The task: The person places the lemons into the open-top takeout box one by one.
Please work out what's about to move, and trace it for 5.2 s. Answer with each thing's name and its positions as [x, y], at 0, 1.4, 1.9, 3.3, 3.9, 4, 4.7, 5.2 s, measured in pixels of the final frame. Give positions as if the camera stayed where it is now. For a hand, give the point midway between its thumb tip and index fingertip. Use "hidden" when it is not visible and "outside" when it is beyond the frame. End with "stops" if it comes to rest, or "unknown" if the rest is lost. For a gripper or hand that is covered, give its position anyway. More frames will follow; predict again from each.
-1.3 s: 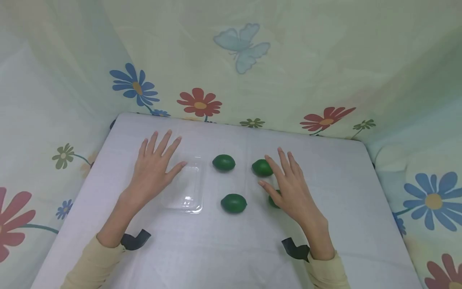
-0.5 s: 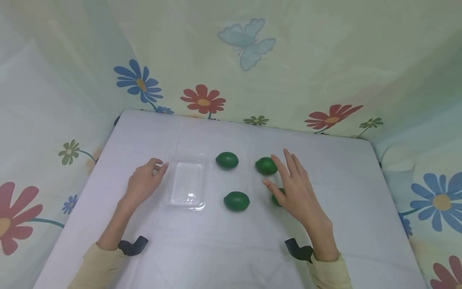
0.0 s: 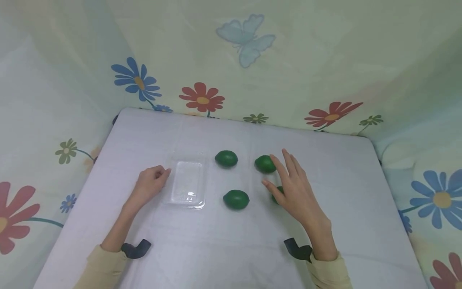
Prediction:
green lemon: [280, 196] [283, 196] [282, 195] [259, 191] [217, 189] [210, 189] [187, 189] [187, 191]
right hand: [278, 171] [287, 196] [287, 196] [263, 193] [222, 190] [216, 190] [194, 190] [194, 192]

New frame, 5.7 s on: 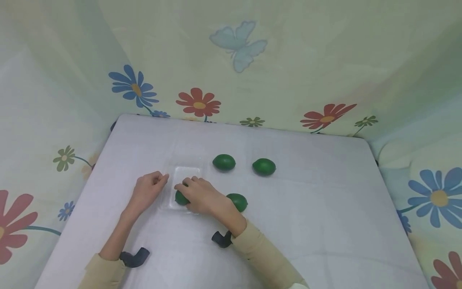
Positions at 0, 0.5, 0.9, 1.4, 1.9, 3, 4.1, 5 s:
green lemon: [263, 167] [263, 167] [263, 167] [263, 167] [263, 167] [261, 167] [259, 175] [234, 185]
right hand: [192, 197] [196, 198] [217, 200] [261, 187] [270, 173] [266, 167] [263, 176] [239, 187]

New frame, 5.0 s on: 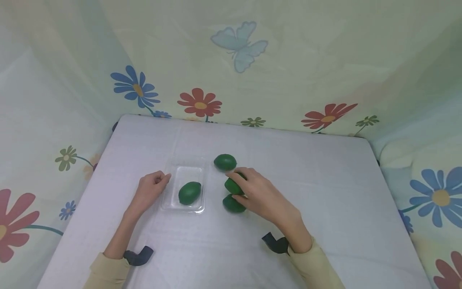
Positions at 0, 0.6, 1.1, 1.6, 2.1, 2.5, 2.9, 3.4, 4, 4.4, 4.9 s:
green lemon: [236, 185] [198, 170] [183, 169] [181, 172] [182, 174] stops
right hand: [240, 187] [203, 173] [189, 171] [186, 175] [188, 176] [191, 174] [200, 175] [226, 186] [239, 204] stops

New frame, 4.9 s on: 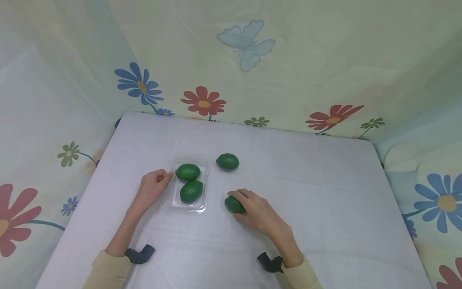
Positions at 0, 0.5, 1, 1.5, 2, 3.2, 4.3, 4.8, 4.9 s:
green lemon: [236, 204] [235, 205] [222, 190] [208, 176] [195, 165] [197, 159] stops
right hand: [242, 205] [241, 206] [229, 192] [213, 177] [201, 165] [203, 160] [234, 166] [229, 162] [229, 162]

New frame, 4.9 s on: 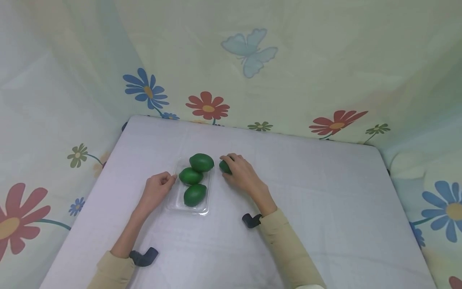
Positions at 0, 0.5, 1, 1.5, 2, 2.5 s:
green lemon: [229, 166] [231, 175] [230, 198] [217, 208] [196, 198] [195, 199]
right hand: [232, 166] [234, 175] [234, 200] [221, 211] [201, 202] [198, 204]

